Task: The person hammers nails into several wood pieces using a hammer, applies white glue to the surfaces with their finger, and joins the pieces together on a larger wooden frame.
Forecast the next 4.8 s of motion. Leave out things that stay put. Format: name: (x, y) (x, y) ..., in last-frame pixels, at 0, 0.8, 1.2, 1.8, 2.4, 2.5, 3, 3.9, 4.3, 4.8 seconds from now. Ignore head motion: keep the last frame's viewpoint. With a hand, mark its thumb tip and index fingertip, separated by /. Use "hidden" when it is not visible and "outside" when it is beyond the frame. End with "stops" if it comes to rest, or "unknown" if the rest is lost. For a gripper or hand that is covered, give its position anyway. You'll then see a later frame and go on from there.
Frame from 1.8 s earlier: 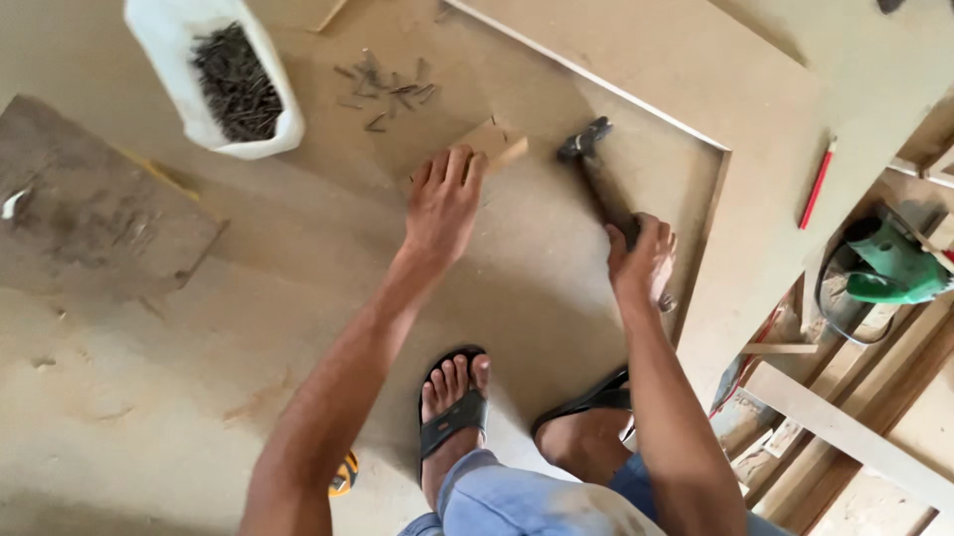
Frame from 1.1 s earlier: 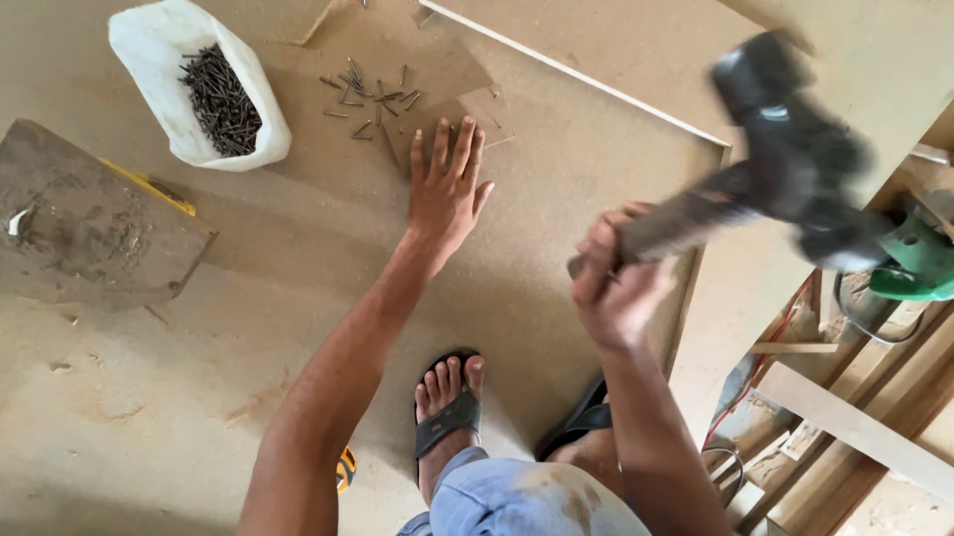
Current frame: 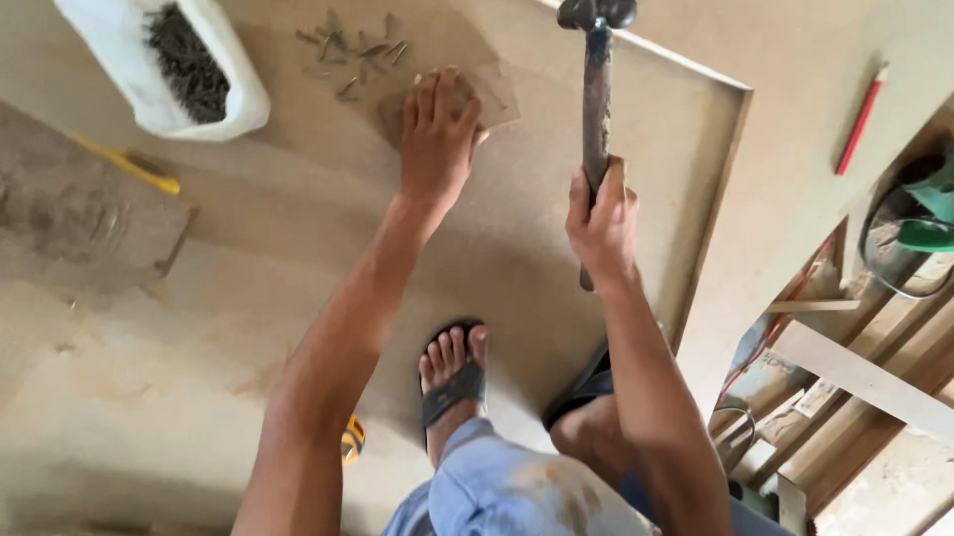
ball-peen hammer: (596, 127) (536, 177) (467, 193) (485, 200) (532, 177) (552, 178) (524, 191) (541, 180) (578, 195) (533, 196)
small rectangular wood block with nails: (459, 103) (458, 119) (455, 127) (460, 131) (466, 125) (466, 128) (463, 119) (468, 121) (491, 124) (444, 162)
left hand: (483, 147)/(470, 120) (443, 185)/(387, 113) (421, 181)/(344, 117) (429, 180)/(352, 118) (429, 184)/(381, 122) (431, 186)/(378, 124) (432, 181)/(359, 115) (439, 183)/(369, 119) (486, 167)/(459, 109) (402, 168)/(408, 189)
right hand: (574, 181)/(588, 179) (531, 220)/(543, 216) (483, 238)/(497, 223) (491, 256)/(501, 245) (530, 217)/(537, 218) (542, 217)/(547, 221) (525, 230)/(535, 226) (539, 222)/(557, 215) (583, 214)/(623, 193) (468, 158)/(471, 143)

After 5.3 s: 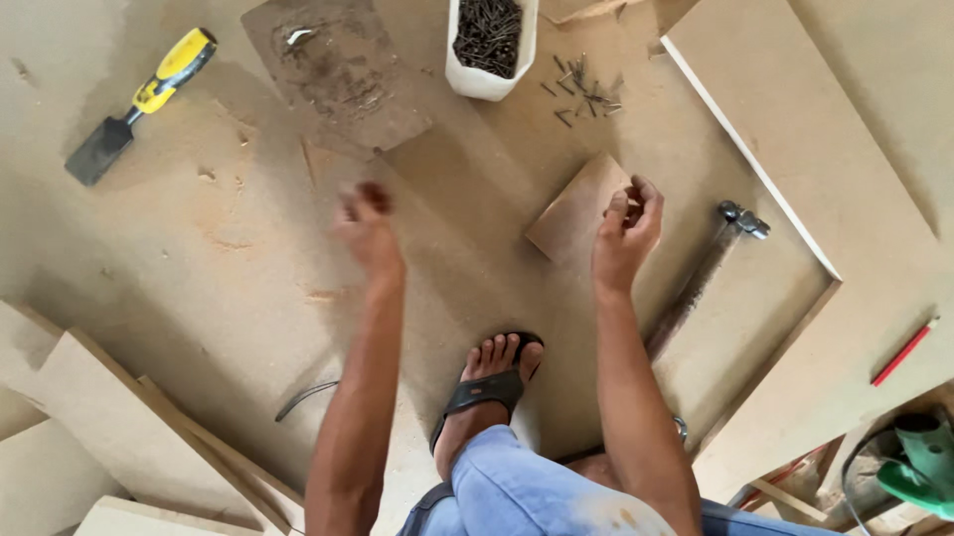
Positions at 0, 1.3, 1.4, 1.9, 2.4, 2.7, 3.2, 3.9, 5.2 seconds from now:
small rectangular wood block with nails: (581, 211) (658, 209) (658, 209) (658, 209) (618, 191) (481, 240) (386, 273) (378, 248) (347, 229)
dark stained brown board: (337, 67) (413, 90) (416, 89) (423, 80) (389, 90) stops
left hand: (354, 178)/(378, 181) (342, 197)/(355, 193) (339, 201)/(356, 196) (518, 234)/(514, 228) (603, 202)/(591, 188) (462, 253)/(472, 216) (319, 299)/(358, 255) (322, 277)/(352, 236) (295, 269)/(322, 225)
right hand: (616, 192)/(627, 177) (390, 86)/(416, 48) (400, 79)/(420, 44) (465, 13)/outside (678, 84)/(666, 72) (520, 112)/(516, 84) (385, 229)/(375, 142) (449, 234)/(425, 194) (371, 318)/(323, 283)

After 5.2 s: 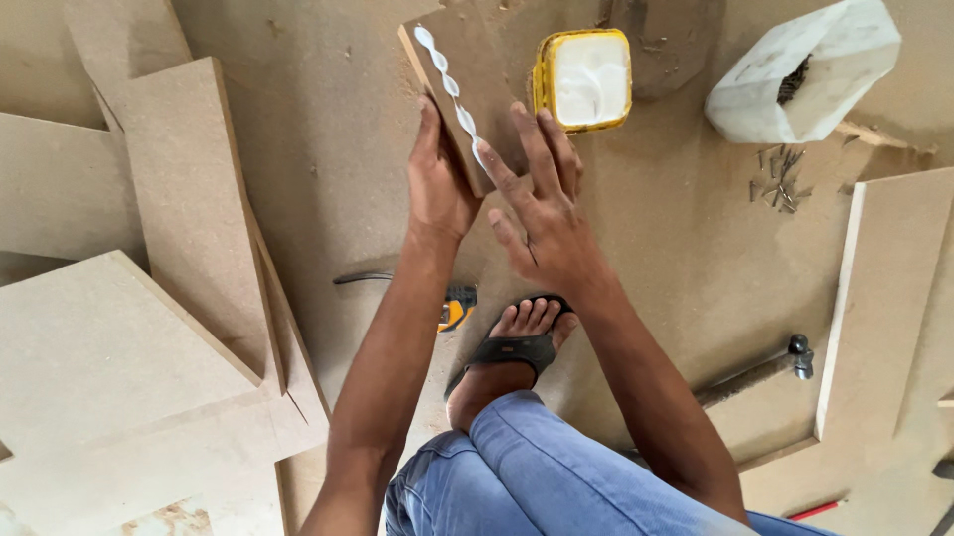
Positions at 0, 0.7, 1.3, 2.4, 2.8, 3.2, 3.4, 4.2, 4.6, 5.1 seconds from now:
small rectangular wood block with nails: (465, 98) (438, 125) (468, 131) (445, 88) (431, 97) (446, 116) (448, 115) (470, 134) (451, 93) (501, 71)
left hand: (418, 105)/(467, 80) (396, 127)/(436, 103) (424, 128)/(472, 107) (406, 84)/(451, 60) (390, 93)/(434, 71) (404, 109)/(451, 90) (405, 105)/(452, 86) (432, 128)/(473, 106) (406, 88)/(452, 63) (494, 72)/(543, 40)
right hand: (494, 214)/(480, 149) (542, 147)/(595, 79) (540, 176)/(552, 108) (492, 186)/(497, 111) (528, 157)/(566, 88) (534, 129)/(587, 65) (545, 140)/(586, 87) (477, 164)/(479, 84) (479, 207)/(481, 131) (701, 201)/(735, 158)

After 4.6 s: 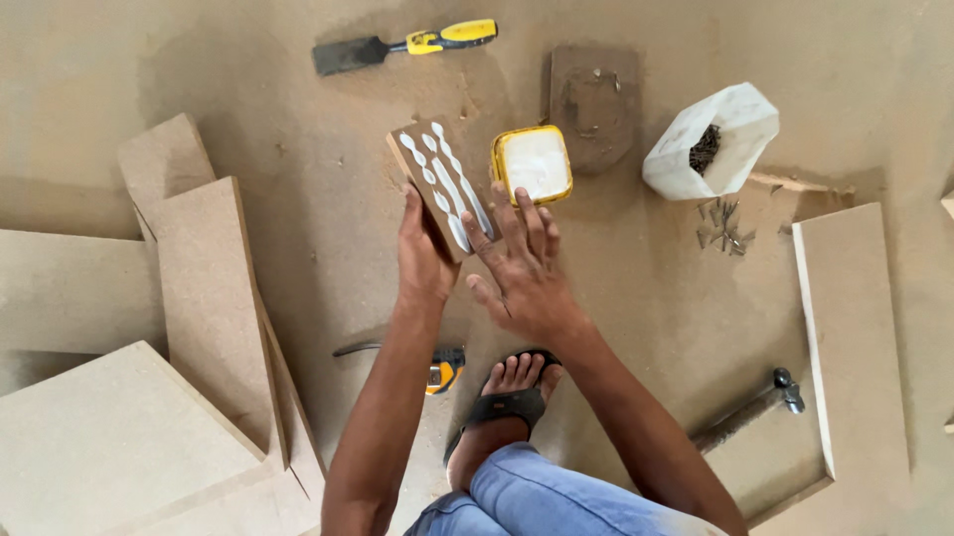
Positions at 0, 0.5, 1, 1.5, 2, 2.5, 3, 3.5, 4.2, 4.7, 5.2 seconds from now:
small rectangular wood block with nails: (443, 189) (495, 169) (663, 279) (688, 254) (667, 244) (641, 235) (626, 218) (618, 213) (500, 266) (442, 214) (437, 211)
left hand: (405, 190)/(441, 167) (467, 173)/(506, 146) (646, 247)/(669, 273) (673, 224)/(695, 242) (656, 210)/(678, 236) (635, 197)/(649, 229) (615, 185)/(634, 212) (605, 176)/(624, 205) (469, 233)/(510, 243) (401, 201)/(447, 181) (395, 199)/(441, 179)
right hand: (471, 278)/(466, 216) (667, 255)/(688, 216) (839, 218)/(876, 185) (781, 242)/(819, 200) (748, 231)/(774, 192) (662, 250)/(677, 187) (652, 278)/(651, 222) (630, 286)/(625, 233) (626, 227)/(639, 170) (552, 203)/(540, 148) (543, 214)/(538, 155)

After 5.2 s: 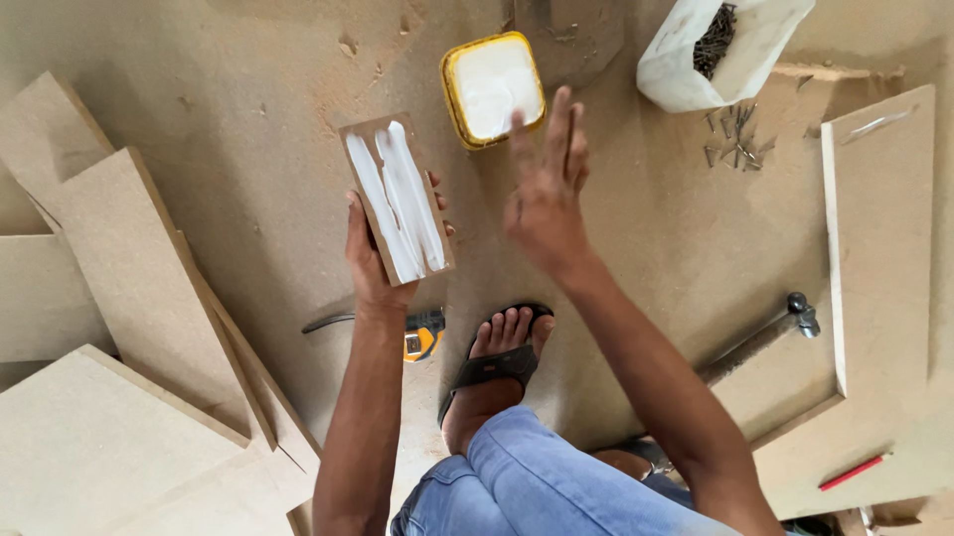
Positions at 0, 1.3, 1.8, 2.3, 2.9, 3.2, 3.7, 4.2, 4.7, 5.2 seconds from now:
ball-peen hammer: (742, 353) (742, 353) (742, 353) (742, 353) (742, 353) (742, 353) (742, 353) (742, 353) (742, 353) (820, 348)
small rectangular wood block with nails: (398, 199) (580, 248) (601, 224) (489, 222) (374, 228) (373, 223) (372, 227) (348, 232) (635, 183) outside
dark stained brown board: (566, 22) (566, 22) (566, 22) (566, 22) outside outside (492, 73) (477, 65) (371, 49) (371, 49)
left hand: (345, 196)/(399, 160) (557, 211)/(588, 230) (576, 186)/(612, 206) (442, 198)/(509, 193) (317, 216)/(385, 187) (320, 216)/(386, 186) (317, 218)/(383, 186) (289, 229)/(361, 184) (632, 146)/(661, 140) outside
right hand: (529, 181)/(510, 114) (863, 152)/(904, 106) (849, 157)/(863, 119) (651, 68)/(690, 6) outside (700, 0)/outside (445, 123)/(514, 7) (508, 89)/(556, 51) (845, 252)/(872, 205) (805, 317)/(920, 298)

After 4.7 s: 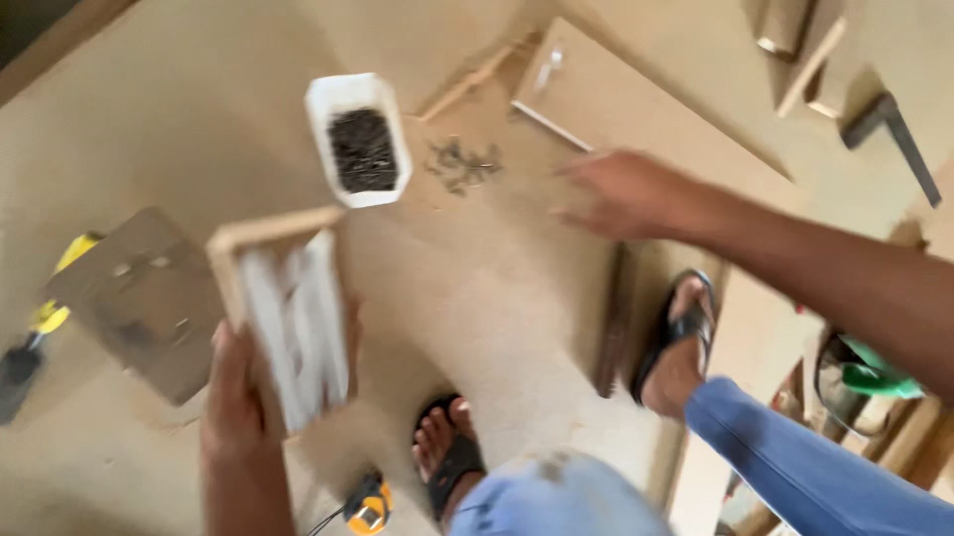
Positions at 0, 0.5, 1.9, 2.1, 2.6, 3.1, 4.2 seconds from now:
ball-peen hammer: (617, 298) (646, 274) (745, 98) stops
small rectangular wood block with nails: (291, 325) (689, 6) (596, 80) (596, 83) (587, 72) (582, 78) (578, 84)
left hand: (233, 322)/(309, 274) (714, 6)/outside (580, 141)/(543, 71) (576, 152)/(546, 89) (580, 141)/(538, 92) (577, 145)/(529, 99) (573, 152)/(525, 103)
right hand: (554, 221)/(551, 175) (627, 255)/(676, 191) (625, 99)/(618, 22) (628, 99)/(621, 20) (612, 80)/(651, 8) (613, 88)/(642, 19) (609, 91)/(635, 26)

